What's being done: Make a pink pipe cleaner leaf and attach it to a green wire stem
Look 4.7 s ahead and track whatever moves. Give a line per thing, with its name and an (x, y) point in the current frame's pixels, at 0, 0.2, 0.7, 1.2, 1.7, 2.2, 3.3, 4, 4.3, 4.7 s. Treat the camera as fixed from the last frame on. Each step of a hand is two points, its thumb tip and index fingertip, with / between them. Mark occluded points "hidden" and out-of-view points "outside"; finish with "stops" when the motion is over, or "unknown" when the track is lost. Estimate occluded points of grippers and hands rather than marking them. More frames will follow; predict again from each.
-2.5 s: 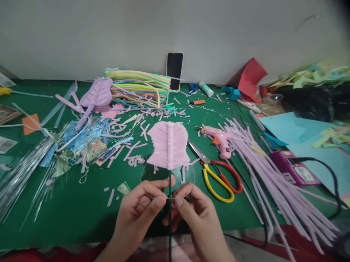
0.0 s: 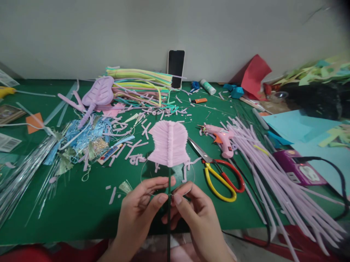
pink pipe cleaner leaf with green wire stem: (170, 145) (170, 145) (170, 144) (170, 144) (167, 143) (167, 143) (162, 135) (160, 133) (157, 130) (161, 131)
left hand: (166, 191)/(167, 181) (166, 191)/(168, 182) (166, 190)/(168, 182) (168, 190)/(168, 182) (165, 188)/(165, 182) (161, 183)/(166, 178) (168, 163)/(163, 162) (167, 160)/(161, 159) (166, 158)/(160, 158) (169, 162)/(162, 161)
right hand: (174, 192)/(176, 200) (173, 192)/(176, 200) (173, 193)/(174, 198) (169, 193)/(170, 200) (168, 199)/(165, 194) (166, 191)/(167, 200) (176, 181)/(166, 187) (172, 177)/(166, 184) (171, 184)/(164, 190) (169, 186)/(165, 193)

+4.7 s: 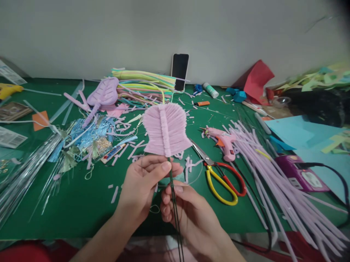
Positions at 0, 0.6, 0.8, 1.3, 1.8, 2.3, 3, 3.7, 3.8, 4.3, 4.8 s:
pink pipe cleaner leaf with green wire stem: (165, 132) (163, 132) (163, 132) (163, 132) (163, 132) (163, 132) (173, 117) (166, 114) (166, 114) (168, 112) (227, 136)
left hand: (173, 163)/(166, 162) (173, 162)/(166, 161) (173, 163)/(166, 161) (173, 163)/(166, 161) (173, 163)/(166, 161) (173, 161)/(166, 160) (154, 150)/(169, 158) (176, 174)/(175, 179) (176, 174)/(173, 179) (176, 170)/(179, 173) (185, 182)/(183, 190)
right hand: (172, 187)/(168, 193) (173, 184)/(170, 192) (172, 184)/(170, 193) (173, 185)/(171, 193) (173, 185)/(170, 192) (172, 184)/(169, 192) (182, 173)/(169, 186) (172, 181)/(160, 197) (171, 182)/(159, 199) (187, 178)/(180, 178) (188, 178)/(187, 173)

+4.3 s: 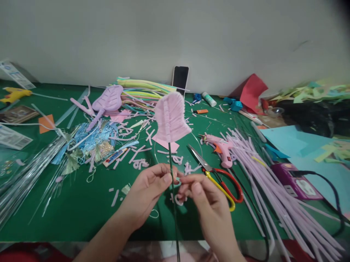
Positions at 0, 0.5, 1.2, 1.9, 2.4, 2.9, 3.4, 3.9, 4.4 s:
pink pipe cleaner leaf with green wire stem: (170, 119) (223, 143) (242, 159) (254, 159) (239, 143) (234, 141) (217, 125) (206, 113) (184, 98)
pink hot glue gun: (222, 146) (222, 146) (222, 146) (222, 146) (222, 146) (222, 146) (222, 146) (225, 146) (277, 138)
left hand: (176, 174)/(179, 177) (184, 185)/(182, 193) (180, 185)/(186, 184) (186, 185)/(190, 193) (190, 181)/(187, 189) (195, 179)/(190, 192) (182, 172)/(186, 178) (180, 163)/(183, 169) (169, 142)/(174, 150)
right hand: (187, 182)/(179, 182) (187, 181)/(186, 177) (190, 181)/(190, 178) (191, 183)/(191, 178) (190, 177)/(191, 174) (192, 175)/(191, 175) (198, 160)/(189, 158) (213, 151)/(222, 151) (242, 144)/(265, 143)

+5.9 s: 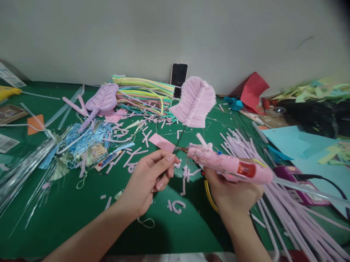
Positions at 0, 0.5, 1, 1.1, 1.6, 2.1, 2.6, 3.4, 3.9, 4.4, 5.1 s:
pink pipe cleaner leaf with green wire stem: (195, 103) (196, 104) (196, 104) (198, 103) (197, 103) (200, 102) (199, 99) (206, 102) stops
right hand: (208, 158)/(219, 166) (208, 158)/(221, 167) (207, 158)/(223, 168) (205, 159)/(222, 167) (204, 158)/(223, 167) (207, 158)/(224, 167) (207, 157)/(225, 169) (209, 159)/(224, 170) (210, 158)/(223, 170) (211, 160)/(220, 167) (210, 159)/(219, 168)

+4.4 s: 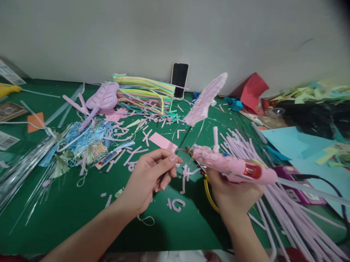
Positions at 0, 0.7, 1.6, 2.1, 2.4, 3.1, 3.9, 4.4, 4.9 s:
pink pipe cleaner leaf with green wire stem: (205, 100) (206, 102) (197, 103) (203, 105) (204, 105) (204, 105) (204, 105) (198, 104) (200, 92)
pink hot glue gun: (234, 166) (233, 166) (235, 172) (228, 170) (229, 171) (227, 172) (227, 173) (263, 167) (233, 158)
left hand: (180, 155)/(180, 163) (181, 155)/(178, 164) (175, 152)/(172, 158) (177, 155)/(175, 162) (177, 155)/(175, 161) (176, 154)/(175, 160) (177, 155)/(175, 160) (176, 152)/(175, 160) (176, 152)/(173, 164)
right hand: (211, 159)/(220, 167) (210, 158)/(219, 167) (211, 160)/(228, 172) (205, 158)/(224, 171) (208, 159)/(225, 172) (213, 160)/(223, 174) (210, 159)/(223, 176) (226, 160)/(234, 169) (213, 162)/(218, 177)

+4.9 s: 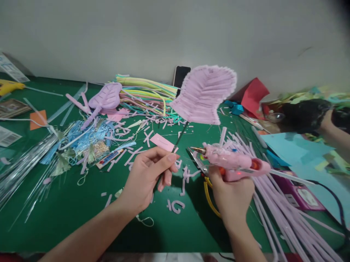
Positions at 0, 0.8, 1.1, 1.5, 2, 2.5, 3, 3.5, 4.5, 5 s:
pink pipe cleaner leaf with green wire stem: (203, 95) (205, 99) (204, 99) (204, 100) (204, 101) (201, 94) (192, 87) (187, 85) (208, 95) (211, 97)
pink hot glue gun: (234, 161) (224, 161) (224, 161) (223, 161) (225, 162) (226, 161) (243, 163) (240, 158) (224, 162) (226, 160)
left hand: (178, 154)/(175, 165) (180, 154)/(178, 163) (180, 154)/(178, 165) (180, 155)/(178, 164) (180, 155)/(179, 165) (177, 154)/(179, 163) (173, 148)/(177, 158) (170, 147)/(172, 159) (180, 154)/(183, 168) (178, 155)/(183, 170)
right hand: (214, 165)/(219, 180) (207, 166)/(214, 183) (208, 166)/(215, 184) (208, 166)/(214, 185) (209, 166)/(213, 182) (209, 166)/(214, 180) (218, 165)/(220, 176) (219, 164)/(218, 172) (207, 168)/(214, 185) (208, 166)/(212, 178)

